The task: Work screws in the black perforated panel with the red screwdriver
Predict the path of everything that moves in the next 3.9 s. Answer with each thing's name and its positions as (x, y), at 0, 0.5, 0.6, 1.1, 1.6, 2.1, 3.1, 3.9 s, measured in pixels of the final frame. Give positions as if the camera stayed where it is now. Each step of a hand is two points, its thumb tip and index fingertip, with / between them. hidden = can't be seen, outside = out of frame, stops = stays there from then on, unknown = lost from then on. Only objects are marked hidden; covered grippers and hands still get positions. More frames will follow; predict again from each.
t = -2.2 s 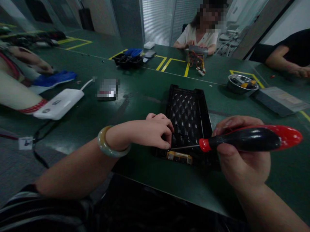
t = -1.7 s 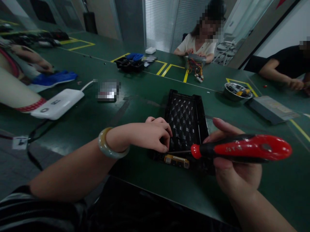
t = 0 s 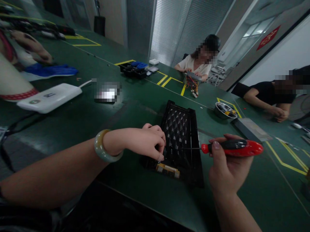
red and black screwdriver: (225, 148) (218, 144) (218, 144) (232, 147) (230, 147) (231, 147) (234, 148) (237, 149)
left hand: (164, 159)/(157, 157) (164, 154)/(159, 155) (164, 154)/(159, 154) (167, 150)/(162, 152) (172, 156)/(171, 157) (172, 160)/(176, 165) (172, 167)/(180, 175) (172, 166)/(180, 173)
right hand: (213, 142)/(227, 137) (208, 140)/(220, 135) (207, 140)/(220, 135) (223, 141)/(233, 136) (227, 142)/(231, 138) (226, 144)/(231, 139) (226, 145)/(233, 141) (229, 146)/(236, 143)

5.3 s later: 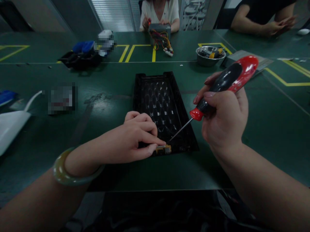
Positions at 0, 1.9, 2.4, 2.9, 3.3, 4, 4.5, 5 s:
red and black screwdriver: (217, 89) hidden (207, 97) (212, 96) (208, 97) (208, 98) (209, 94) (226, 88)
left hand: (154, 146)/(168, 148) (157, 144)/(165, 147) (157, 144)/(164, 146) (155, 144)/(165, 147) (155, 146)/(165, 150) (154, 145)/(164, 148) (167, 150)/(163, 145) (166, 142)/(165, 142)

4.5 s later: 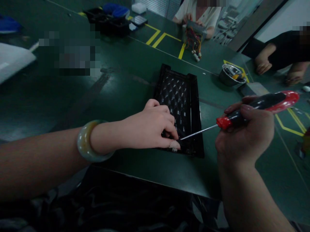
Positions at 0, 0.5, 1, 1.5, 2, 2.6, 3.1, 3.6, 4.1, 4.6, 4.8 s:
red and black screwdriver: (245, 113) (268, 114) (290, 119) (305, 126) (292, 127) (295, 127) (270, 123) (263, 124) (266, 129) (301, 119) (266, 110)
left hand: (179, 148)/(174, 143) (177, 141)/(175, 140) (177, 140)/(176, 139) (174, 141)/(179, 143) (174, 141)/(179, 143) (174, 141)/(178, 143) (176, 142)/(178, 142) (177, 144)/(177, 142) (175, 142)/(177, 141) (177, 133)/(179, 136) (174, 107)/(175, 107)
right hand: (243, 108)/(249, 106) (257, 109)/(267, 105) (268, 114)/(280, 107) (288, 123)/(292, 117) (246, 126)/(274, 115) (250, 127)/(270, 113) (235, 132)/(278, 92) (214, 137)/(278, 88) (237, 130)/(284, 84) (300, 117)/outside (257, 105)/(286, 83)

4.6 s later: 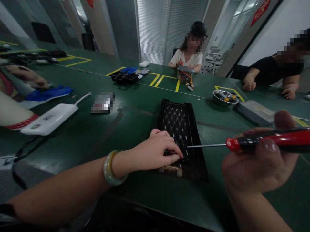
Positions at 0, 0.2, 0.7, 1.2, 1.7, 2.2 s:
red and black screwdriver: (259, 141) (235, 135) (209, 134) (212, 130) (217, 129) (215, 128)
left hand: (179, 158)/(181, 160) (173, 135)/(174, 134) (169, 129)/(172, 129) (171, 137)/(174, 129) (169, 139)/(172, 136) (173, 133)/(172, 135)
right hand: (257, 139)/(284, 117) (228, 132)/(241, 116) (201, 135)/(211, 125) (209, 128)/(217, 121) (219, 125)/(222, 122) (220, 122)/(221, 123)

